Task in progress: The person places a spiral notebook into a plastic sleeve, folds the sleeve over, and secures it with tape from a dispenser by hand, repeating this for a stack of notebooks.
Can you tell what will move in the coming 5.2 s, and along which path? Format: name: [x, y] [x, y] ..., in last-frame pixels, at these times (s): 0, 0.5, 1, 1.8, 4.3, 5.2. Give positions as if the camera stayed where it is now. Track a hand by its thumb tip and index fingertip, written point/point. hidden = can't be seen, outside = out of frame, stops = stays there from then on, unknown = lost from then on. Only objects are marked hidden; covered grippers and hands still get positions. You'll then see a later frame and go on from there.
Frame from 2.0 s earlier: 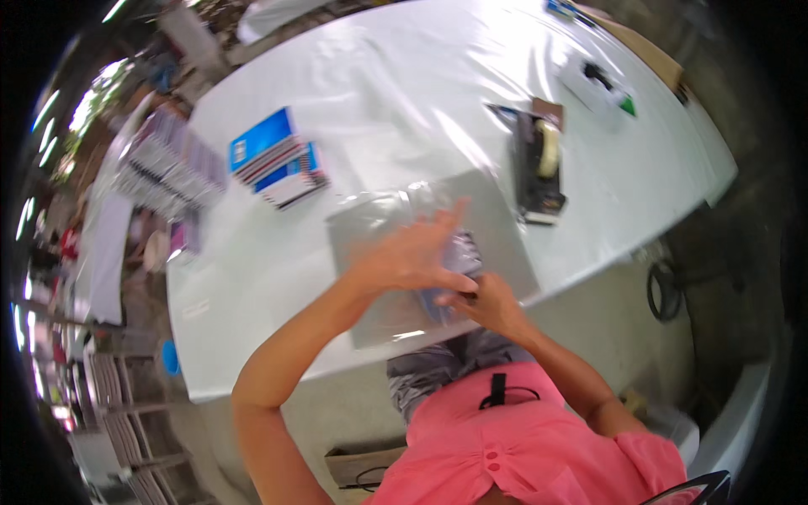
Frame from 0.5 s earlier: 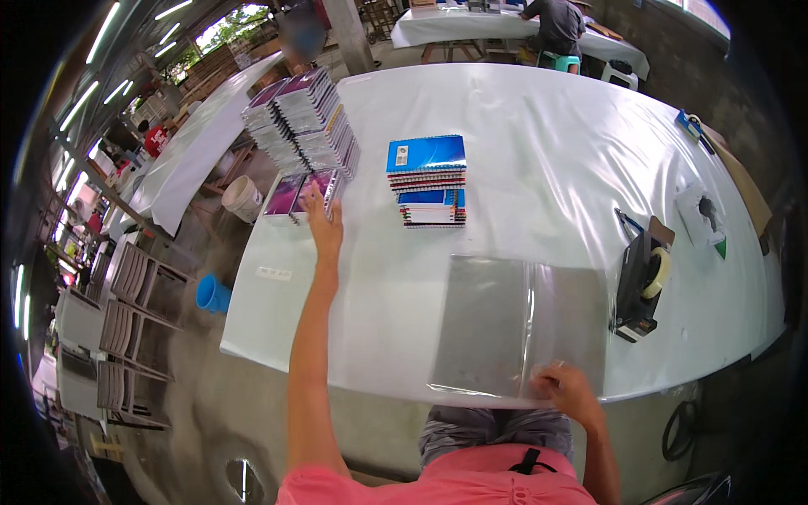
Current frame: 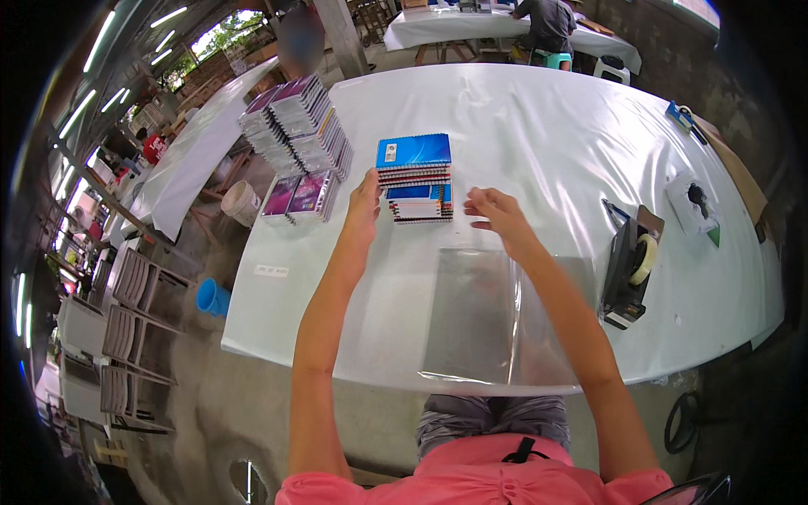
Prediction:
stack of blue spiral notebooks: [414, 158] [414, 168] [460, 219] [507, 329] [516, 310] [509, 311]
left hand: [373, 170]/[382, 178] [377, 189]/[382, 191] [421, 239]/[356, 187] [515, 357]/[479, 273] [485, 301]/[477, 281] [458, 332]/[452, 295]
right hand: [475, 190]/[469, 198] [445, 143]/[441, 171] [468, 202]/[484, 160] [501, 364]/[523, 302] [731, 384]/[736, 346] [593, 350]/[601, 350]

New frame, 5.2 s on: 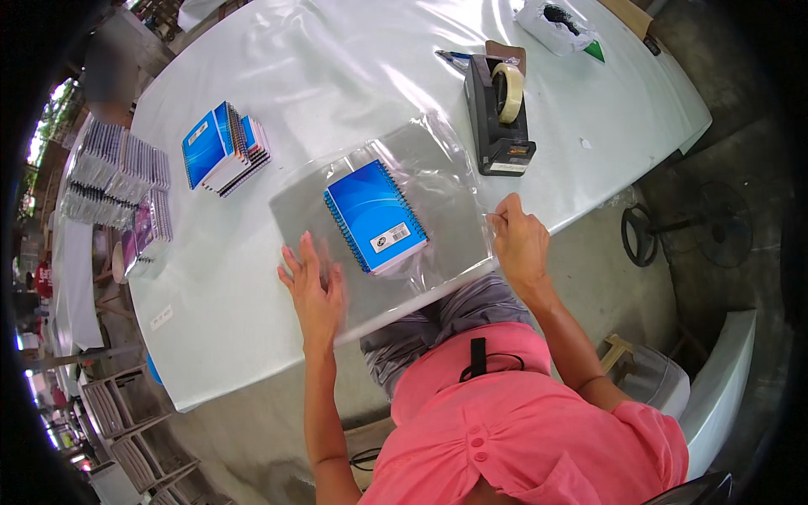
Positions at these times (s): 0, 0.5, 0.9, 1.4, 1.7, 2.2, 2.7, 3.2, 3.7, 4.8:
clear plastic wrapping sheet: [385, 225] [382, 223] [379, 222] [381, 222] [391, 227] [394, 220] [388, 223] [386, 226] [387, 221] [370, 238]
left hand: [336, 268]/[307, 236] [335, 266]/[312, 236] [330, 268]/[308, 237] [374, 210]/[316, 192] [365, 213]/[321, 199] [368, 215]/[322, 198] [365, 215]/[323, 200] [356, 211]/[323, 192] unknown
right hand: [495, 214]/[504, 210] [490, 221]/[485, 209] [459, 236]/[452, 222] [405, 274]/[394, 253] [463, 233]/[459, 196] [445, 149]/[434, 93] [341, 114]/[338, 109] [428, 254]/[410, 253] [340, 160]/[339, 160] [387, 249]/[384, 240]

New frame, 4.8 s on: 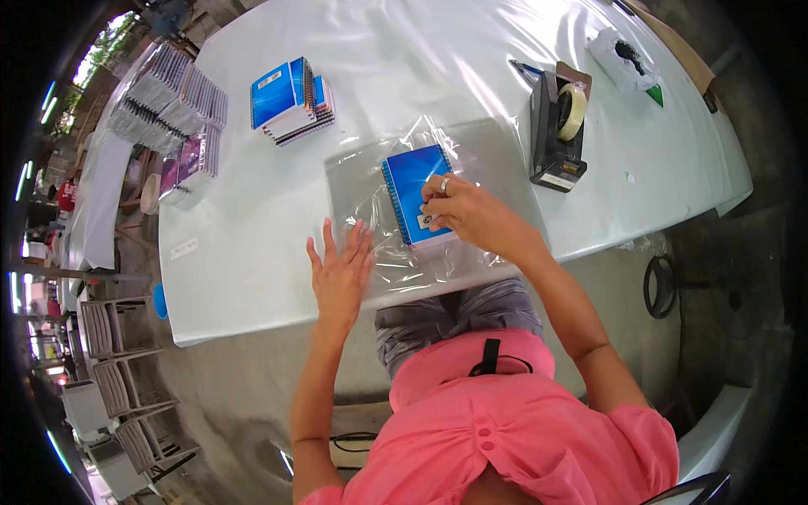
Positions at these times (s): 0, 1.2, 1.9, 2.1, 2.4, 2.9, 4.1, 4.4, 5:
stack of blue spiral notebooks: [418, 194] [418, 180] [421, 178] [418, 185] [424, 187] [432, 193] [430, 190] [432, 195] [435, 199]
clear plastic wrapping sheet: [417, 215] [416, 194] [420, 193] [413, 199] [423, 199] [433, 203] [433, 200] [434, 203] [438, 209]
left hand: [368, 259]/[367, 230] [405, 285]/[418, 249] [403, 186]/[368, 158] [357, 200]/[334, 191] [402, 188]/[427, 134] [406, 190]/[436, 174] [415, 187]/[441, 173] [414, 194]/[439, 173] [418, 182]/[451, 155]
right hand: [433, 227]/[432, 218] [417, 220]/[425, 219] [414, 220]/[433, 222] [415, 216]/[434, 220] [417, 212]/[427, 213] [483, 212]/[448, 194] [472, 218]/[431, 210] [474, 212]/[441, 206] [473, 219]/[441, 213]

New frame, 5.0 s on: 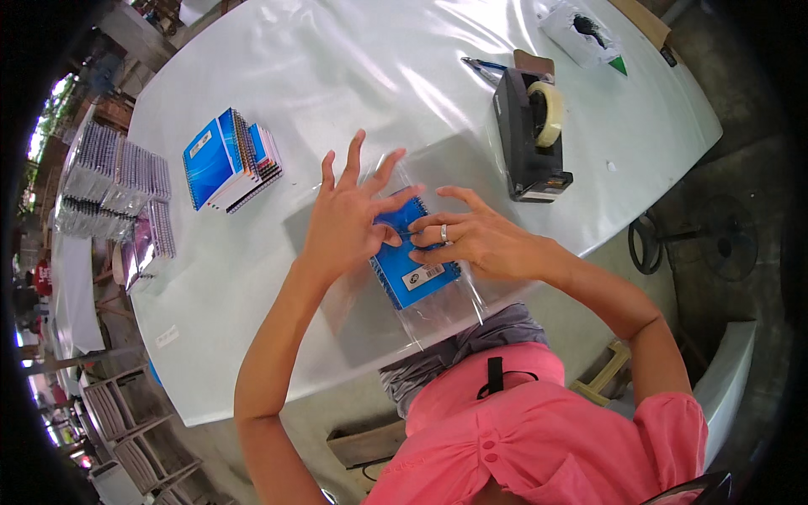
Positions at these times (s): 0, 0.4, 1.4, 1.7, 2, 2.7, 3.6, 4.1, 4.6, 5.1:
stack of blue spiral notebooks: [412, 252] [409, 243] [406, 239] [414, 235] [409, 238] [411, 242] [406, 239] [403, 237] [400, 255] [400, 255]
clear plastic wrapping sheet: [415, 258] [412, 250] [410, 245] [416, 242] [412, 244] [415, 247] [410, 246] [406, 243] [401, 258] [401, 258]
left hand: [388, 230]/[418, 193] [385, 231]/[421, 153] [386, 229]/[407, 143] [394, 227]/[414, 142] [388, 230]/[410, 143] [389, 229]/[404, 141] [358, 235]/[374, 164] [363, 236]/[332, 219] [398, 296]/[328, 238] [390, 301]/[365, 264]
right hand: [455, 259]/[420, 262] [536, 183]/[529, 169] [554, 182]/[561, 184] [565, 181]/[565, 185] [563, 187]/[555, 186] [415, 248]/[435, 236] [409, 245]/[426, 195] [401, 244]/[414, 196] [421, 293]/[430, 194] [436, 294]/[430, 239]

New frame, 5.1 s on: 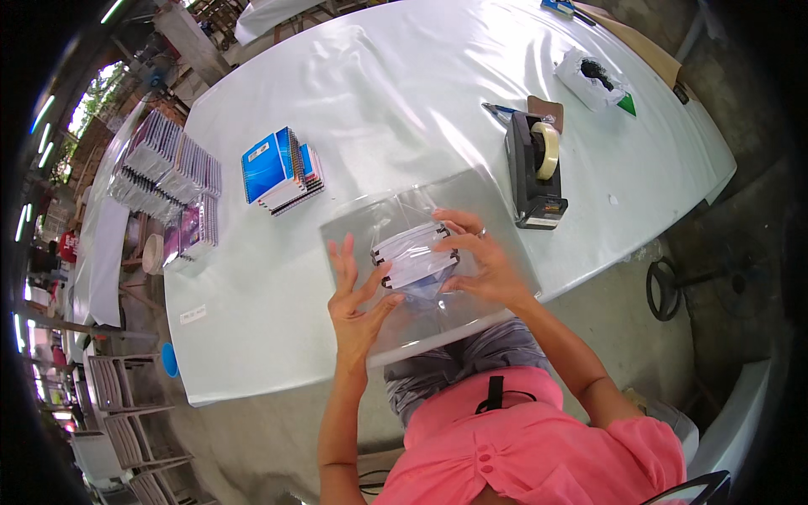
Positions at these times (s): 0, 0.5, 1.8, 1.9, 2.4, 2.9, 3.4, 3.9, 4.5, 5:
left hand: [402, 300]/[384, 264] [399, 291]/[398, 257] [399, 260]/[406, 233] [400, 262]/[406, 234] [394, 297]/[403, 237] [400, 291]/[407, 242] [399, 289]/[407, 241] [402, 290]/[408, 243] [424, 266]/[413, 207] [351, 179]/[325, 147]
right hand: [441, 295]/[438, 245] [426, 282]/[425, 255] [424, 253]/[408, 236] [426, 254]/[406, 237] [437, 281]/[411, 254] [551, 181]/[555, 187] [547, 228]/[546, 232] [424, 256]/[428, 278] [426, 275]/[433, 290] [386, 318]/[376, 308]

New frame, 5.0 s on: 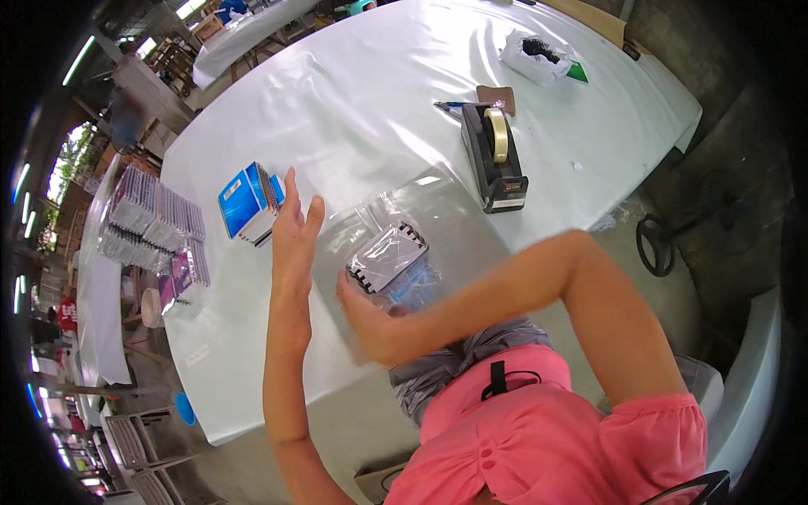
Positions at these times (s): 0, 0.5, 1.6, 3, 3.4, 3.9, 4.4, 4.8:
stack of blue spiral notebooks: [390, 263] [387, 247] [394, 251] [394, 259] [392, 257] [393, 258] [398, 263] [400, 263]
left hand: [319, 197]/[293, 173] [286, 270]/[268, 254] [328, 226]/[299, 192] [389, 298]/[375, 265] [383, 283]/[382, 260] [377, 259]/[356, 220] [378, 256]/[383, 237] [388, 282]/[387, 237]
right hand: [378, 322]/[368, 315] [414, 282]/[395, 214] [436, 260]/[410, 231] [421, 279]/[404, 252] [411, 265]/[403, 251] [398, 248]/[400, 236] [402, 243]/[385, 232] [406, 248]/[386, 237]

